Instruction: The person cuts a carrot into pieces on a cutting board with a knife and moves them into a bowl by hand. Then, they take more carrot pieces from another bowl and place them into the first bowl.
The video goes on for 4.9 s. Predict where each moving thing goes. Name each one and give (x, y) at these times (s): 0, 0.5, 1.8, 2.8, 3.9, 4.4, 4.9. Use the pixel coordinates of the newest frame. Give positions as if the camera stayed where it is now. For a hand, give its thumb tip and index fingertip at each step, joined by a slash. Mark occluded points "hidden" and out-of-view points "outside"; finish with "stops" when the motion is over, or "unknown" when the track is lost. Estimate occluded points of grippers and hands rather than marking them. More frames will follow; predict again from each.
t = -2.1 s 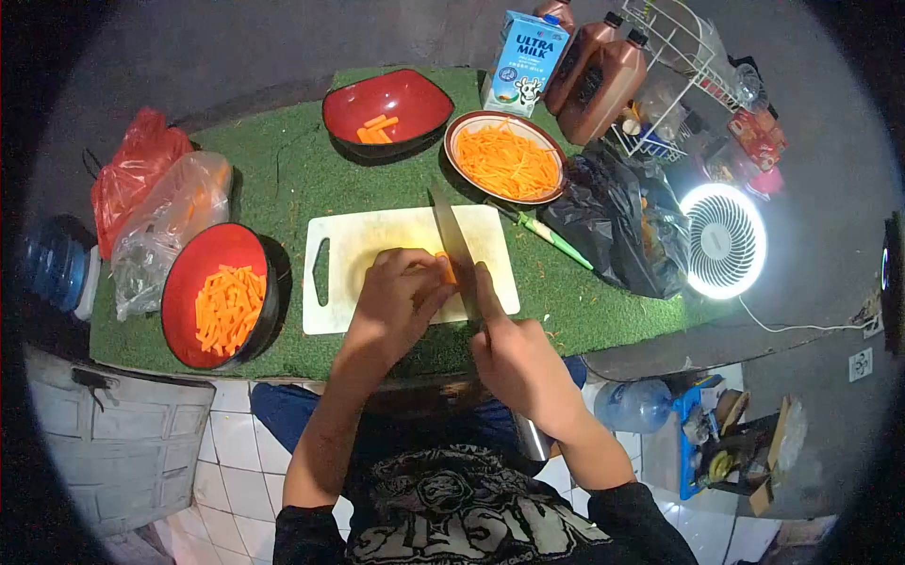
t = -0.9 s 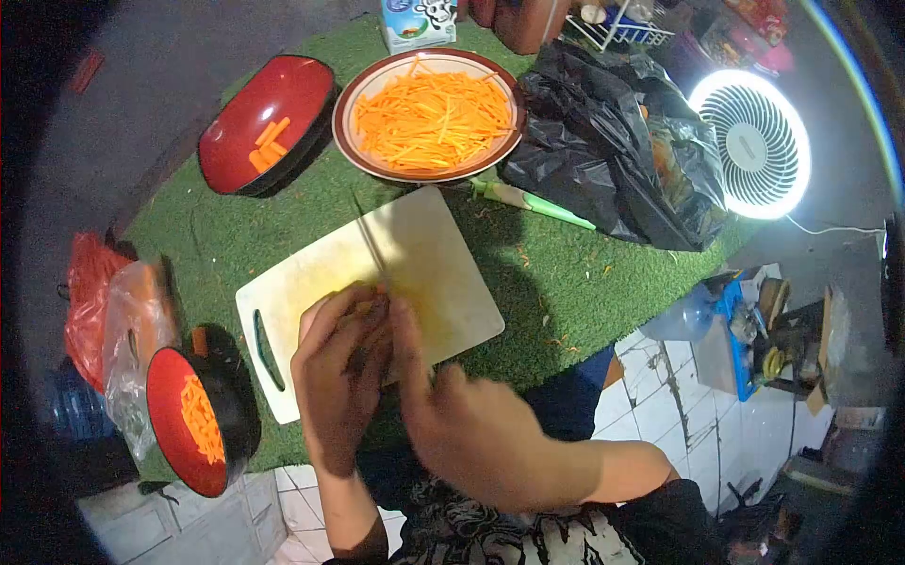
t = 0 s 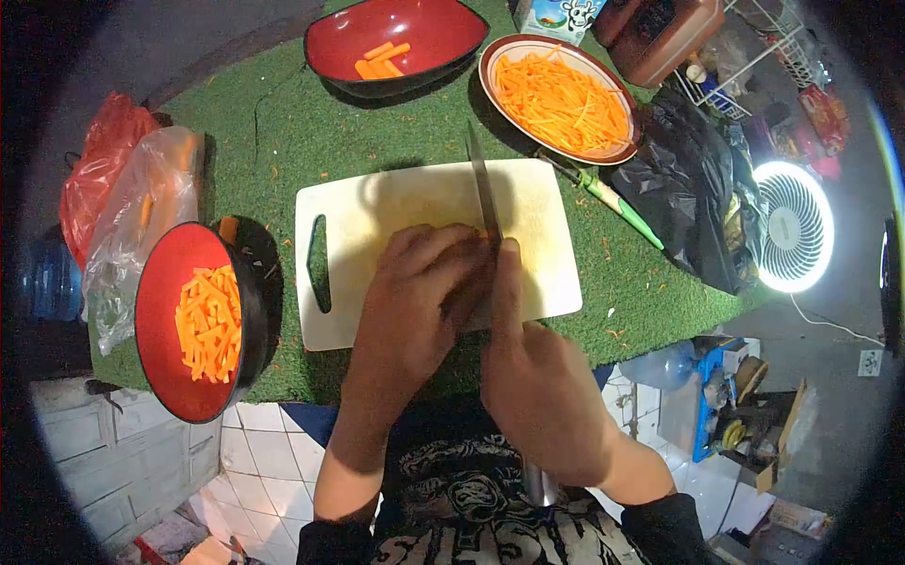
large steel kitchen knife: (496, 247) (508, 260) (502, 262) (501, 248) (605, 259) (370, 290) (187, 313)
carrot piece: (484, 240) (485, 258) (483, 256) (482, 258) (500, 243) (166, 332) hidden
left hand: (479, 282)/(480, 251) (484, 290)/(482, 249) (485, 286)/(481, 250) (484, 288)/(479, 257) (465, 270)/(472, 243) (159, 330)/(153, 302) (178, 362)/(163, 296)
right hand: (496, 362)/(514, 289) (522, 334)/(536, 228) (511, 325)/(526, 231) (510, 293)/(516, 205) (621, 300)/(617, 214) (441, 333)/(349, 226) (235, 361)/(207, 333)

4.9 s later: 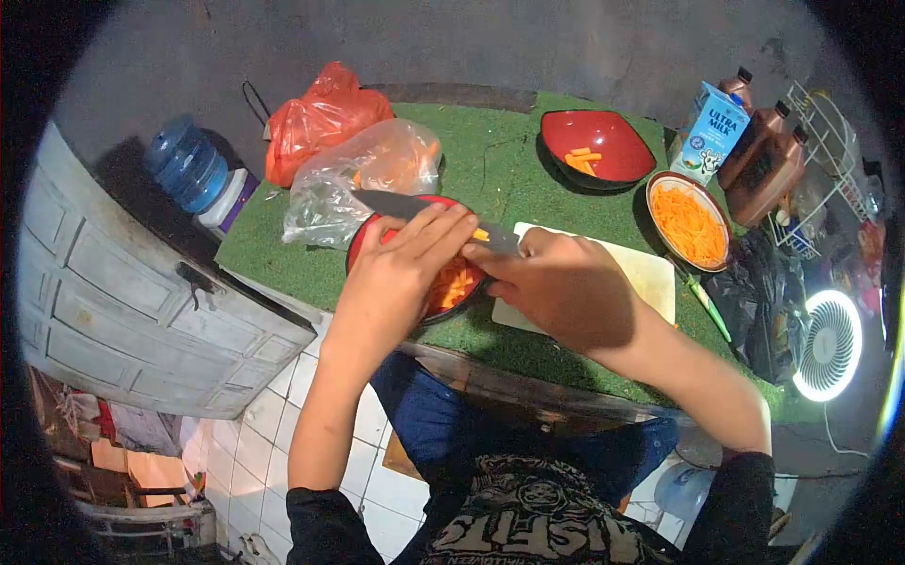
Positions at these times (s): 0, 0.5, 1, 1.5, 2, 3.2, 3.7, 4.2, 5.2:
large steel kitchen knife: (488, 237) (567, 189) (757, 278) (756, 283) (711, 230) (709, 237) (709, 249) (652, 297) (634, 310)
carrot piece: hidden hidden hidden hidden hidden (617, 172) (635, 303) (620, 295) (618, 293)
left hand: (435, 265)/(466, 221) (382, 256)/(412, 216) (662, 347)/(659, 317) (655, 374)/(660, 360) (473, 195)/(464, 183) (612, 177)/(616, 163) (622, 321)/(661, 263) (611, 308)/(612, 270) (616, 313)/(614, 289)
right hand: (506, 277)/(491, 256) (594, 246)/(575, 210) (747, 287)/(754, 250) (747, 308)/(755, 276) (721, 257)/(720, 220) (719, 267)/(718, 231) (717, 263)/(717, 232) (653, 334)/(670, 274) (633, 362)/(649, 291)

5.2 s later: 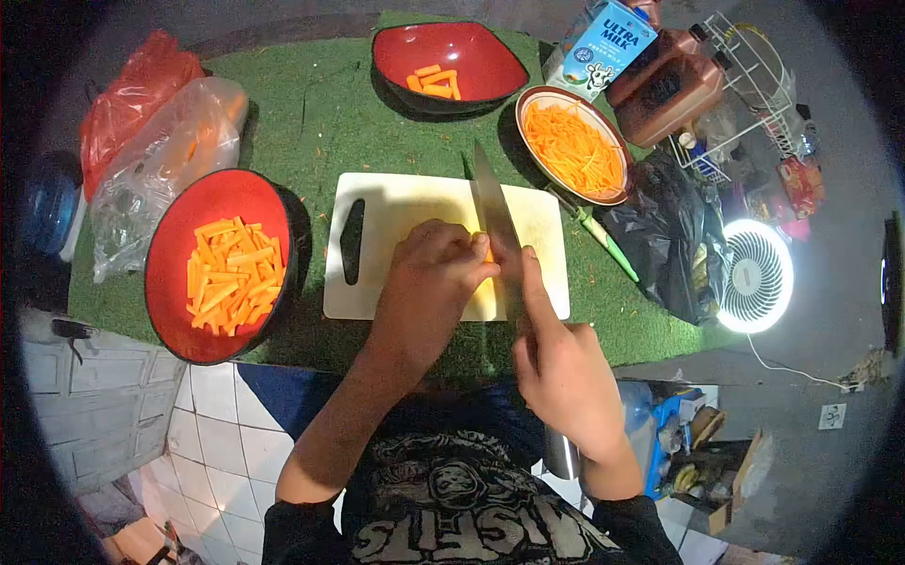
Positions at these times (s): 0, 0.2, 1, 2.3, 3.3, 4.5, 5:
large steel kitchen knife: (512, 275) (507, 267) (515, 293) (477, 259) (477, 264) (480, 261) (461, 241)
carrot piece: (486, 250) (485, 250) (494, 264) (467, 263) (464, 260) (463, 261) (459, 255)
left hand: (488, 276)/(481, 244) (485, 274)/(487, 253) (489, 284)/(491, 243) (455, 282)/(460, 244) (468, 288)/(456, 250) (457, 283)/(453, 253) (453, 282)/(453, 257)
right hand: (522, 342)/(532, 248) (518, 346)/(527, 251) (525, 337)/(535, 257) (490, 352)/(505, 275) (491, 325)/(493, 243) (488, 295)/(491, 224) (468, 291)/(482, 215)

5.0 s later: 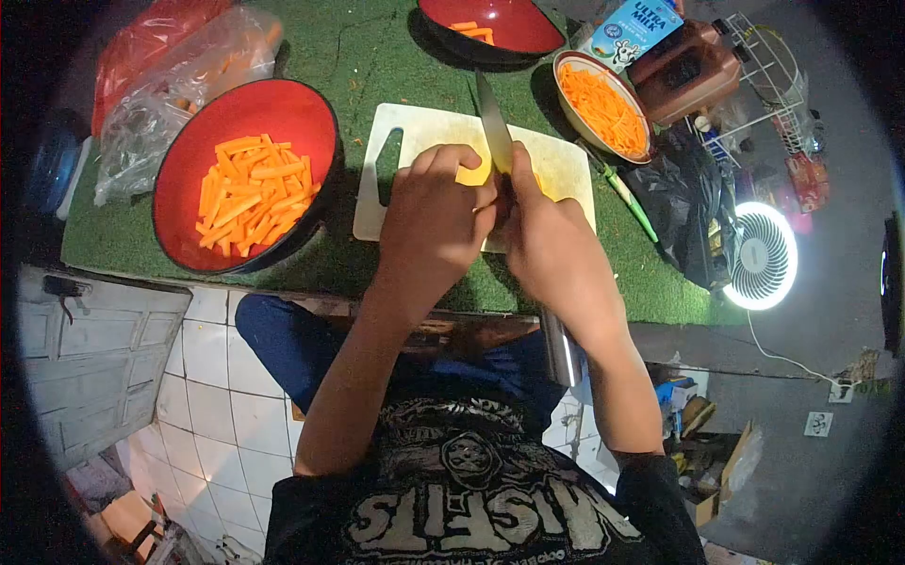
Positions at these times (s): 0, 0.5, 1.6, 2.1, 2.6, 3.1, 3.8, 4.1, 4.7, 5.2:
large steel kitchen knife: (506, 169) (518, 193) (574, 206) (623, 219) (625, 225) (620, 227) (611, 214) (605, 209) (329, 93) (304, 105)
carrot piece: (501, 185) (502, 196) (511, 194) (522, 205) (526, 209) (516, 212) (506, 264) (385, 118) hidden hidden
left hand: (492, 213)/(494, 188) (496, 217)/(496, 188) (500, 217)/(502, 171) (514, 216)/(518, 191) (501, 206)/(504, 195) (490, 224)/(498, 212) (469, 285)/(482, 249) (372, 160)/(381, 116) (167, 196)/(168, 137) (283, 147)/(295, 69)
right hand: (509, 220)/(528, 147) (522, 225)/(535, 154) (579, 242)/(587, 169) (629, 248)/(630, 186) (632, 256)/(635, 193) (627, 255)/(632, 192) (621, 247)/(626, 183) (616, 245)/(617, 173) (448, 180)/(373, 100) (370, 147)/(329, 97)

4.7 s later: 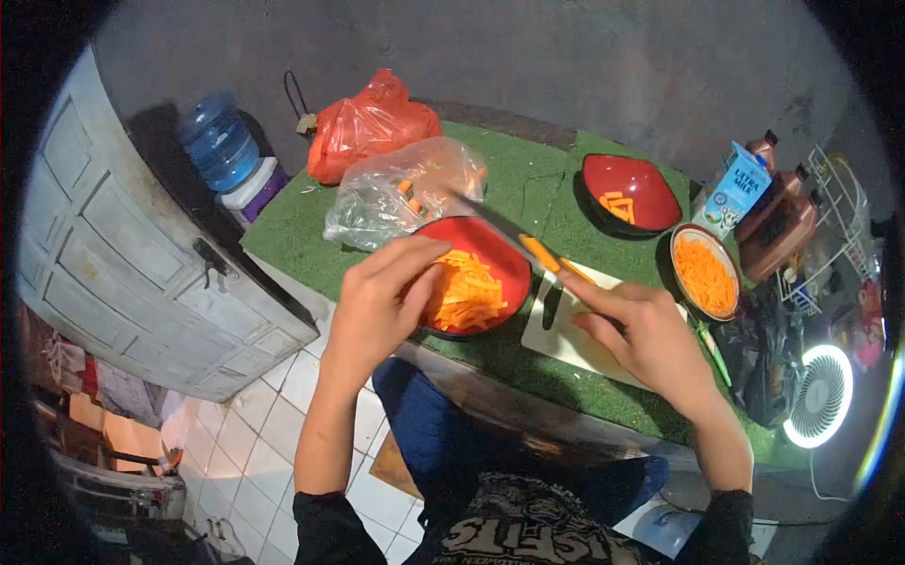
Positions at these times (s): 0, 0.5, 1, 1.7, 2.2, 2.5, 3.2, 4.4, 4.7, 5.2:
large steel kitchen knife: (544, 263) (534, 267) (596, 245) (732, 339) (722, 383) (706, 391) (652, 360) (650, 358) (646, 351) (649, 347)
left hand: (436, 277)/(448, 246) (514, 282)/(530, 244) (446, 291)/(472, 261) (483, 224)/(492, 192) (629, 356)/(640, 350) (613, 359)/(639, 354) (630, 365)/(635, 339) (623, 363)/(628, 342) stops
right hand: (592, 323)/(566, 275) (562, 299)/(546, 267) (623, 286)/(622, 251) (741, 371)/(744, 338) (724, 414)/(733, 383) (708, 423)/(717, 390) (648, 406)/(671, 347) (654, 387)/(664, 333) (647, 389)/(658, 333) (650, 378)/(663, 322)

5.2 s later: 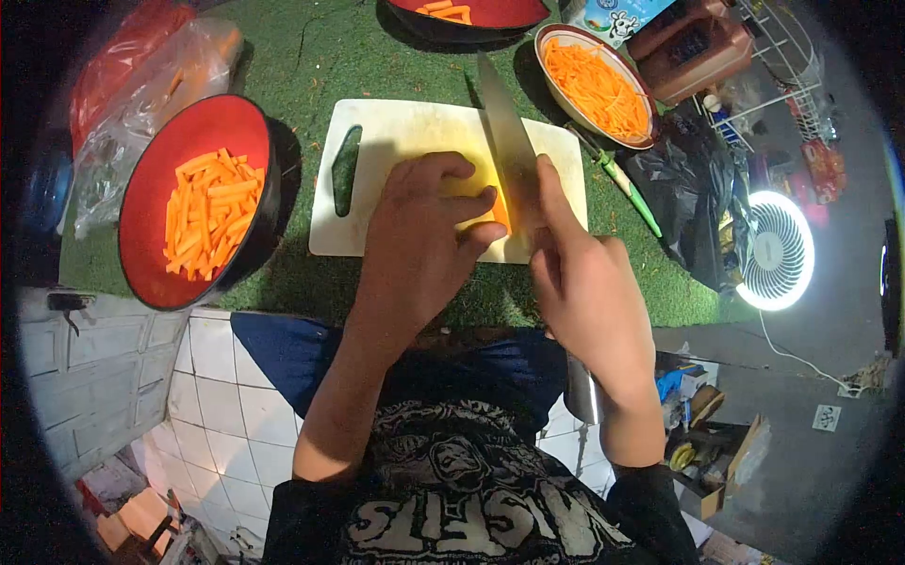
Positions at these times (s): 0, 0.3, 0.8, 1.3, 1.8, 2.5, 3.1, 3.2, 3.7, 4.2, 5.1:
large steel kitchen knife: (526, 205) (515, 210) (514, 201) (503, 197) (542, 192) (583, 194) (265, 148) (264, 141) (228, 113) (378, 14) (659, 8)
flat carrot slice: (501, 212) (496, 211) (497, 210) (491, 214) (496, 215) (380, 174) hidden hidden hidden hidden hidden
thin carrot stick: hidden hidden hidden hidden hidden hidden (241, 143) (238, 142) (184, 184) (173, 134) hidden
left hand: (493, 237)/(482, 201) (491, 233)/(484, 196) (486, 233)/(482, 203) (482, 228)/(479, 209) (491, 232)/(488, 197) (339, 214)/(352, 186) (204, 245)/(203, 100) (216, 226)/(225, 105) (151, 230)/(158, 155) (155, 157)/(173, 130) (287, 34)/(291, 13)
right hand: (541, 255)/(544, 160) (533, 266)/(533, 170) (524, 236)/(524, 148) (521, 251)/(523, 165) (555, 225)/(557, 140) (593, 234)/(599, 133) (301, 232)/(250, 176) (296, 219)/(257, 163) (269, 172)/(293, 135) (423, 67)/(434, 28) (681, 24)/outside

